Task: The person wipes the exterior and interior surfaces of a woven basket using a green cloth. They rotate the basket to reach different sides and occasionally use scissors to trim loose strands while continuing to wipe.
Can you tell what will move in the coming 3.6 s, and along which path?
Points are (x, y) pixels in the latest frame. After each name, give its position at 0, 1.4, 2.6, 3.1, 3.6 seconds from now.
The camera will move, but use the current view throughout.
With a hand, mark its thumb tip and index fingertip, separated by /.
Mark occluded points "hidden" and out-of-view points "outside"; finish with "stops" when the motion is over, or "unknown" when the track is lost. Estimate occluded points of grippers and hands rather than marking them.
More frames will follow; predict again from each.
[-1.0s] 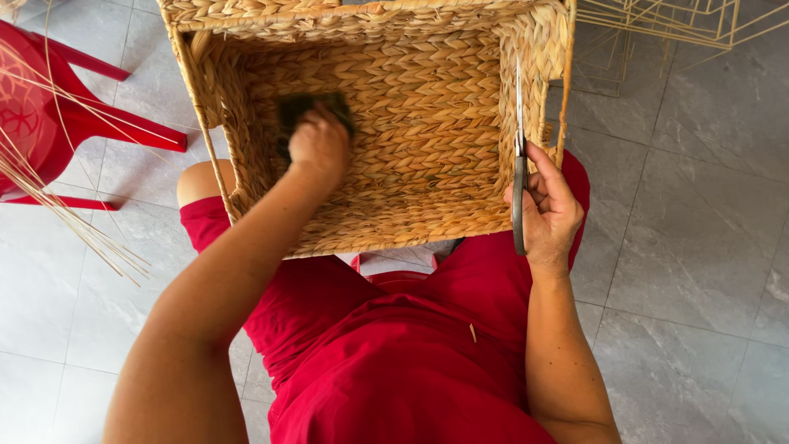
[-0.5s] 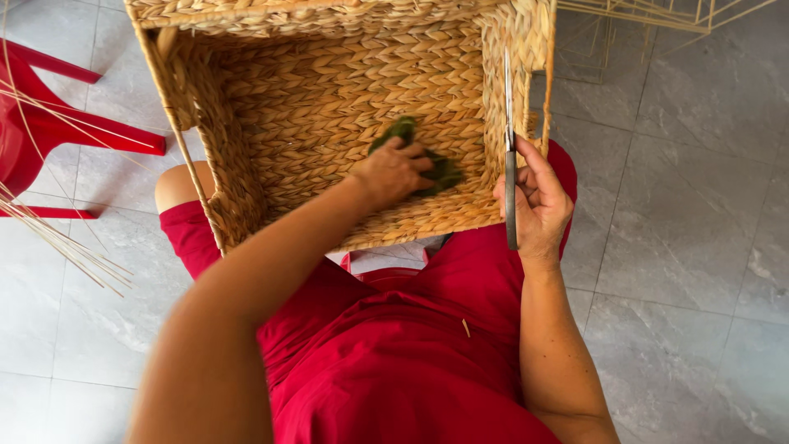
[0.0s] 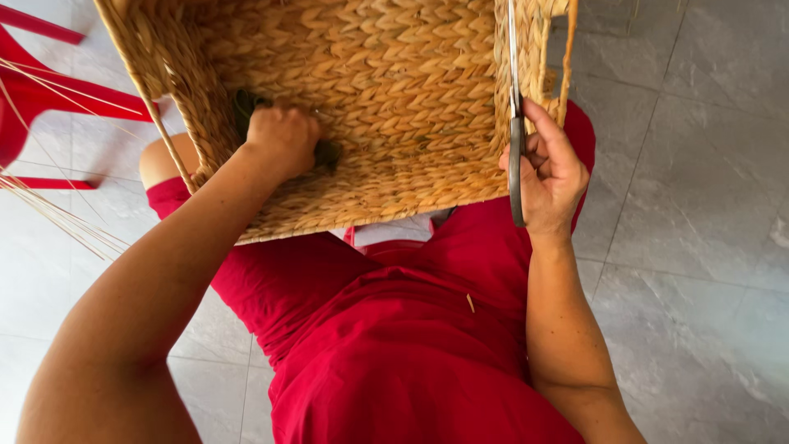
green cloth: (284, 130) (291, 155) (294, 153) (297, 153) (301, 158)
black-handled scissors: (515, 120) (434, 162) (431, 158) (422, 157) (446, 156)
left hand: (305, 149)/(306, 137) (301, 166)/(293, 146) (305, 163)/(295, 146) (306, 164)/(295, 148) (313, 156)/(312, 147)
right hand: (511, 147)/(533, 102) (436, 180)/(431, 153) (433, 175)/(430, 150) (416, 174)/(420, 150) (451, 166)/(440, 141)

